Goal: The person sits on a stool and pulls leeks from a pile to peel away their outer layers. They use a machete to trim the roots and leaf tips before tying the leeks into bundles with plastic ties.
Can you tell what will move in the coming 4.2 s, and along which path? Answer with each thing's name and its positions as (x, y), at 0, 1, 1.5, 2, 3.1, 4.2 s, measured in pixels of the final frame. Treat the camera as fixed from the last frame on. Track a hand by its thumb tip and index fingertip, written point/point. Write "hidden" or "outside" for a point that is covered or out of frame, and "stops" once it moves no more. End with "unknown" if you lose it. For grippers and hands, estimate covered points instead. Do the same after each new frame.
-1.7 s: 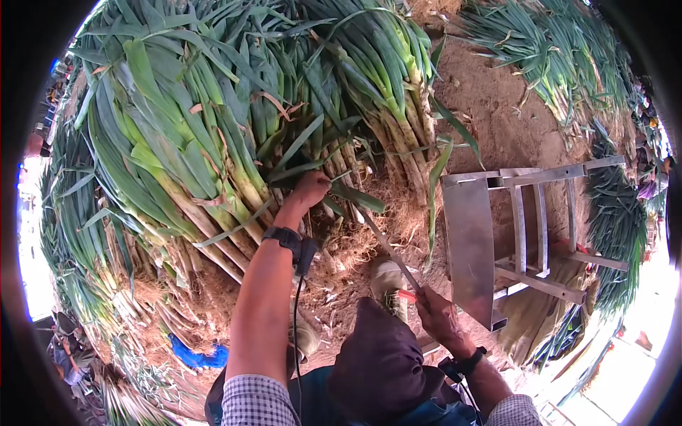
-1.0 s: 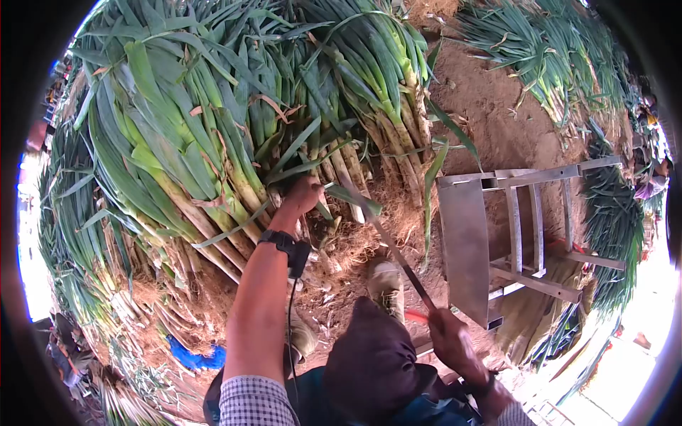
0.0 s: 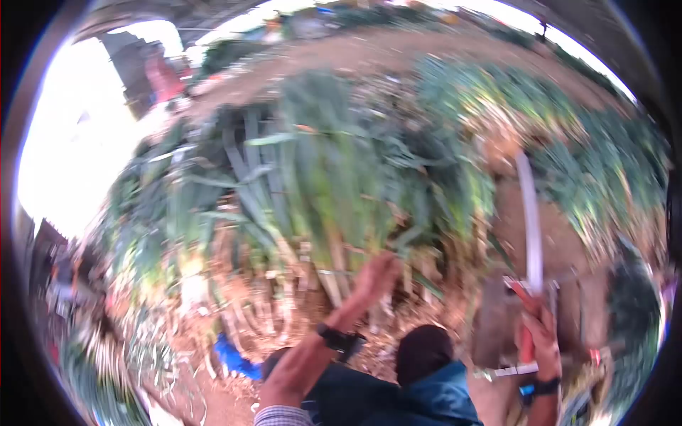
machete with red-wrapped handle: (532, 243) (460, 201) (415, 178) (448, 199) (418, 196) (576, 297)
left hand: (393, 257)/(394, 255) (324, 216)/(313, 205) (332, 223)/(318, 211) stops
right hand: (529, 319)/(528, 305) (473, 209)/(471, 221) (410, 185)/(409, 183) (451, 216)/(448, 216) (421, 204)/(422, 205) (557, 343)/(561, 337)

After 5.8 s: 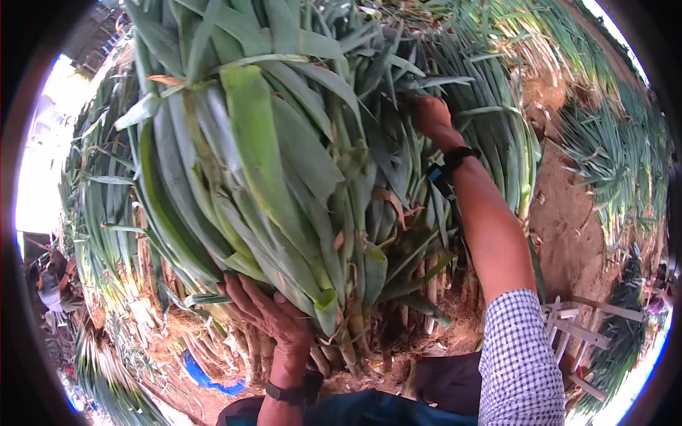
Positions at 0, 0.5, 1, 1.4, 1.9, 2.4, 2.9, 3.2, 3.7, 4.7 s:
machete with red-wrapped handle: hidden hidden hidden (531, 365) (531, 365) (531, 365) (526, 376) (529, 365) (559, 413) (489, 385)
bunch of green leaf ties: (421, 85) (421, 90) (563, 115) hidden hidden hidden outside outside outside outside
left hand: (278, 294)/(239, 273) (274, 291)/(237, 273) (273, 292)/(235, 278) (266, 367)/(240, 335) unknown
right hand: (415, 110)/(411, 107) (409, 108)/(408, 107) (638, 131)/(636, 129) unknown

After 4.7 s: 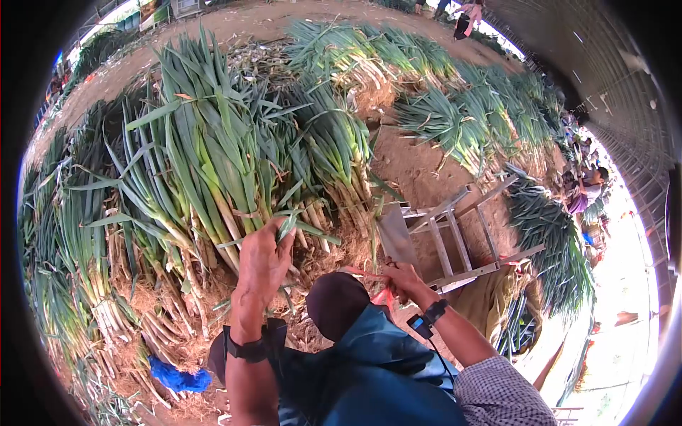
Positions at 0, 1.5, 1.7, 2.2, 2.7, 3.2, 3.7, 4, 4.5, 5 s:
machete with red-wrapped handle: (385, 252) (385, 260) (381, 254) (419, 113) (337, 132) (331, 137) (327, 131) (424, 84) (526, 244) (438, 250)
bunch of green leaf ties: (288, 224) (268, 226) (268, 227) (272, 223) (273, 227) (279, 221) (288, 227) (308, 233) (296, 230) (275, 219)
left hand: (293, 229)/(285, 222) (266, 233)/(264, 223) (265, 235)/(260, 225) (272, 231)/(267, 219) (268, 236)/(264, 219) (271, 235)/(269, 215) (274, 237)/(273, 226) (297, 244)/(296, 228) (298, 234)/(291, 226) (277, 228)/(268, 215)
right hand: (386, 269)/(388, 279) (392, 274)/(392, 283) (383, 266)/(384, 274) (465, 209)/(447, 181) (350, 144)/(344, 154) (342, 146)/(336, 151) (328, 139)/(329, 142) (423, 93)/(421, 96) (508, 291)/(511, 284) (445, 283)/(449, 275)

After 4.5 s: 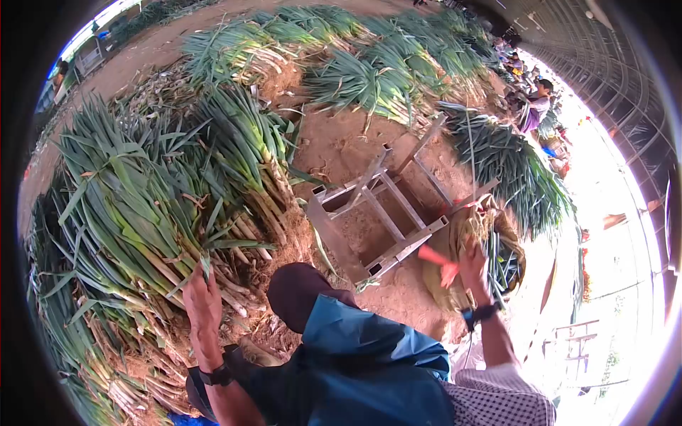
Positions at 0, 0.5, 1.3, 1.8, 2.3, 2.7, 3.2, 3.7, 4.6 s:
machete with red-wrapped handle: (473, 186) (380, 218) (387, 167) stops
bunch of green leaf ties: (206, 266) (184, 264) (144, 242) (151, 246) (152, 244) (152, 246) (152, 247) (150, 246) (225, 301)
left hand: (208, 270)/(201, 264) (188, 272)/(177, 262) (142, 250)/(127, 229) (146, 248)/(131, 231) (146, 242)/(132, 231) (146, 248)/(132, 229) (146, 257)/(132, 233) (143, 251)/(130, 234) (259, 293)/(265, 289)
right hand: (465, 245)/(466, 236) (395, 253)/(397, 243) (316, 57)/(323, 60) (207, 132)/(208, 133) (201, 136)/(203, 137) (168, 35)/(164, 39) (253, 207)/(245, 203) (238, 209)/(245, 215) (225, 253)/(237, 258)

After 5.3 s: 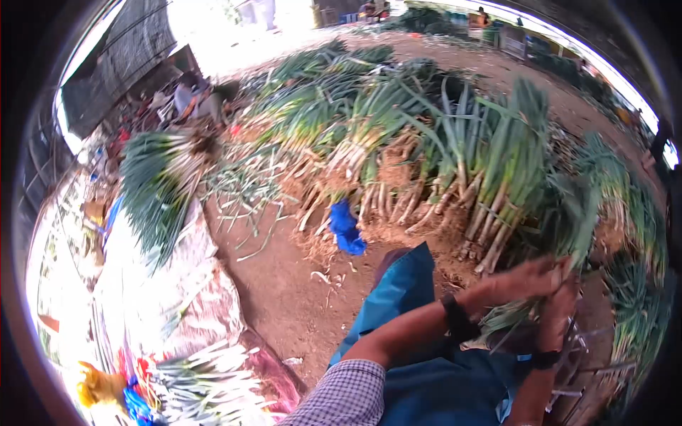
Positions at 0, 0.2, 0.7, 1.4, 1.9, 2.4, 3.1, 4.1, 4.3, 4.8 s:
machete with red-wrapped handle: (600, 338) (600, 338) (600, 338) (600, 338) (563, 347) (573, 344) (597, 310) (576, 300) (574, 298) (574, 289)
large tied bundle of leeks: (517, 170) (517, 170) (517, 170) (517, 170) (512, 167) (515, 168) (559, 223) (556, 217) stops
bunch of green leaf ties: (554, 279) (530, 276) hidden hidden hidden hidden hidden hidden hidden hidden
long green leaf strip: hidden hidden hidden hidden (495, 219) (495, 219) (495, 219) (541, 259) (539, 259) (535, 258)
left hand: (559, 279)/(563, 261) (520, 291)/(522, 284) (240, 158)/(238, 157) (518, 224)/(515, 223) (487, 188)/(479, 193) (507, 195)/(492, 182) (530, 259)/(540, 244) (542, 257)/(544, 257) stops
right hand: (550, 277)/(564, 260) (555, 237)/(544, 231) (613, 284)/(608, 281) (541, 414)/(548, 416) (530, 390)/(544, 389) (525, 398)/(528, 401) (550, 368)/(554, 365) (537, 348)/(541, 344) (539, 342)/(541, 339) (549, 325)/(552, 320)

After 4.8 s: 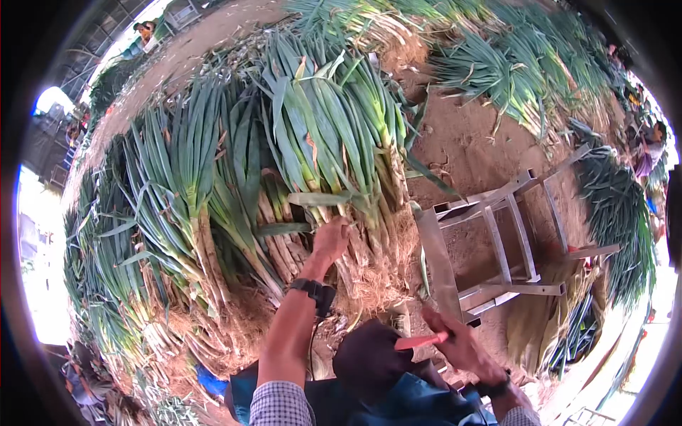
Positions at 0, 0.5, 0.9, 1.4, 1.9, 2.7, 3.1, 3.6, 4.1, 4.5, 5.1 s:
machete with red-wrapped handle: (424, 285) (600, 208) (354, 65) (306, 108) (331, 123) (169, 142) (220, 133) (324, 121) (314, 119) (309, 107) (360, 121)
long green leaf strip: (343, 222) (122, 213) (150, 262) (258, 238) (238, 246) (189, 266) (228, 238) (227, 227) (222, 246) (227, 256) (211, 261)
left hand: (344, 227)/(345, 223) (49, 247)/(48, 240) (178, 283)/(180, 266) (325, 207)/(319, 209) (334, 205)/(327, 201) (183, 223)/(214, 212) (254, 246)/(263, 237) (268, 249)/(250, 211) (233, 236)/(236, 218) (253, 243)/(253, 234) (235, 255)/(234, 252)
right hand: (437, 335)/(436, 315) (596, 264)/(590, 239) (395, 113)/(391, 129) (347, 140)/(330, 139) (353, 139)/(349, 133) (226, 231)/(229, 208) (303, 223)/(295, 211) (373, 161)/(367, 166) (366, 151)/(352, 153) (348, 139)/(349, 139) (433, 208)/(432, 190)

